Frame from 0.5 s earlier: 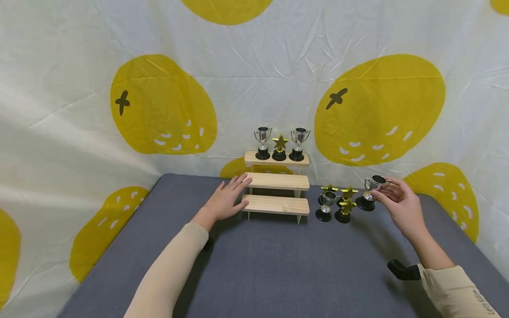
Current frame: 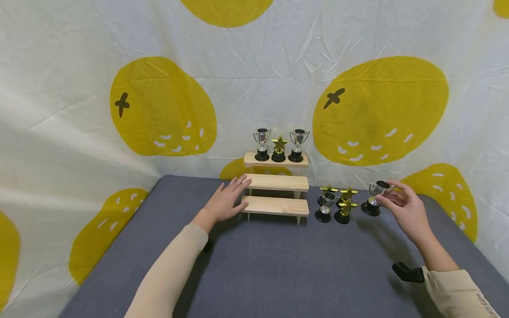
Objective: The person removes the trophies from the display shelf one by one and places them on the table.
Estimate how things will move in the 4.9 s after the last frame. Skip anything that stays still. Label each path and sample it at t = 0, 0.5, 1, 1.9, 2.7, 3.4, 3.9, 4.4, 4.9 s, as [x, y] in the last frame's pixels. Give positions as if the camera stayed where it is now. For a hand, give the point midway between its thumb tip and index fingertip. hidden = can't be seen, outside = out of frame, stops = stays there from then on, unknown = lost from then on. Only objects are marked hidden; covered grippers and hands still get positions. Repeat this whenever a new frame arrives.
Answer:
silver cup trophy: [376, 198] [376, 203] [373, 209] stops
right hand: [388, 189] [387, 196] [383, 202] [378, 206] [381, 206] [407, 194] [388, 173] [352, 157] [329, 149]

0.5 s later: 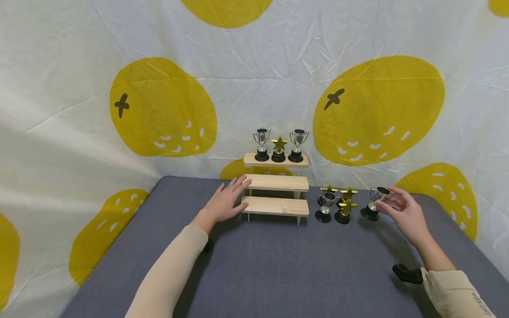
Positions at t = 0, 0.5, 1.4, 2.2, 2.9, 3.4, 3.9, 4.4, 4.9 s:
silver cup trophy: [375, 203] [372, 209] stops
right hand: [387, 196] [383, 202] [378, 206] [381, 206] [407, 194] [388, 173] [352, 157] [329, 149] [318, 142]

